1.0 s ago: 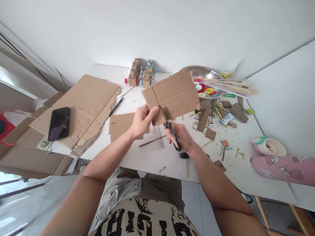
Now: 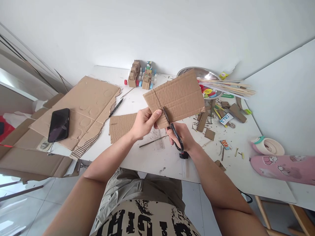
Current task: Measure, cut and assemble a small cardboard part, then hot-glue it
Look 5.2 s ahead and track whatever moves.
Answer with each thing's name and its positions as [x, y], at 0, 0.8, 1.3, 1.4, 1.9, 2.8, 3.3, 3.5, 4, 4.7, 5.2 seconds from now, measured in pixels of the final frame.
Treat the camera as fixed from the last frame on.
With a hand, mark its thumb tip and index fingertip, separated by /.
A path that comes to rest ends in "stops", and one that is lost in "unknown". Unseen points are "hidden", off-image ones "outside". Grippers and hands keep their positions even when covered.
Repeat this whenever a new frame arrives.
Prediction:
rectangular cardboard piece: [180, 97] [177, 100] [178, 101] [179, 102] [179, 103] [178, 104] stops
left hand: [164, 109]/[155, 121] [162, 107]/[152, 121] [163, 107]/[153, 122] [164, 108]/[153, 122] [165, 109]/[153, 123] [161, 105]/[149, 121] [161, 105]/[149, 120] [161, 106]/[150, 120] [158, 104]/[150, 121] [160, 104]/[151, 121] [157, 103]/[147, 118]
right hand: [157, 129]/[169, 136] [158, 128]/[171, 140] [158, 130]/[172, 140] [159, 130]/[171, 141] [163, 132]/[169, 137] [160, 131]/[167, 136] [162, 132]/[170, 141] [163, 132]/[171, 141] [167, 132]/[166, 135] [157, 132]/[169, 141] [156, 133]/[169, 141]

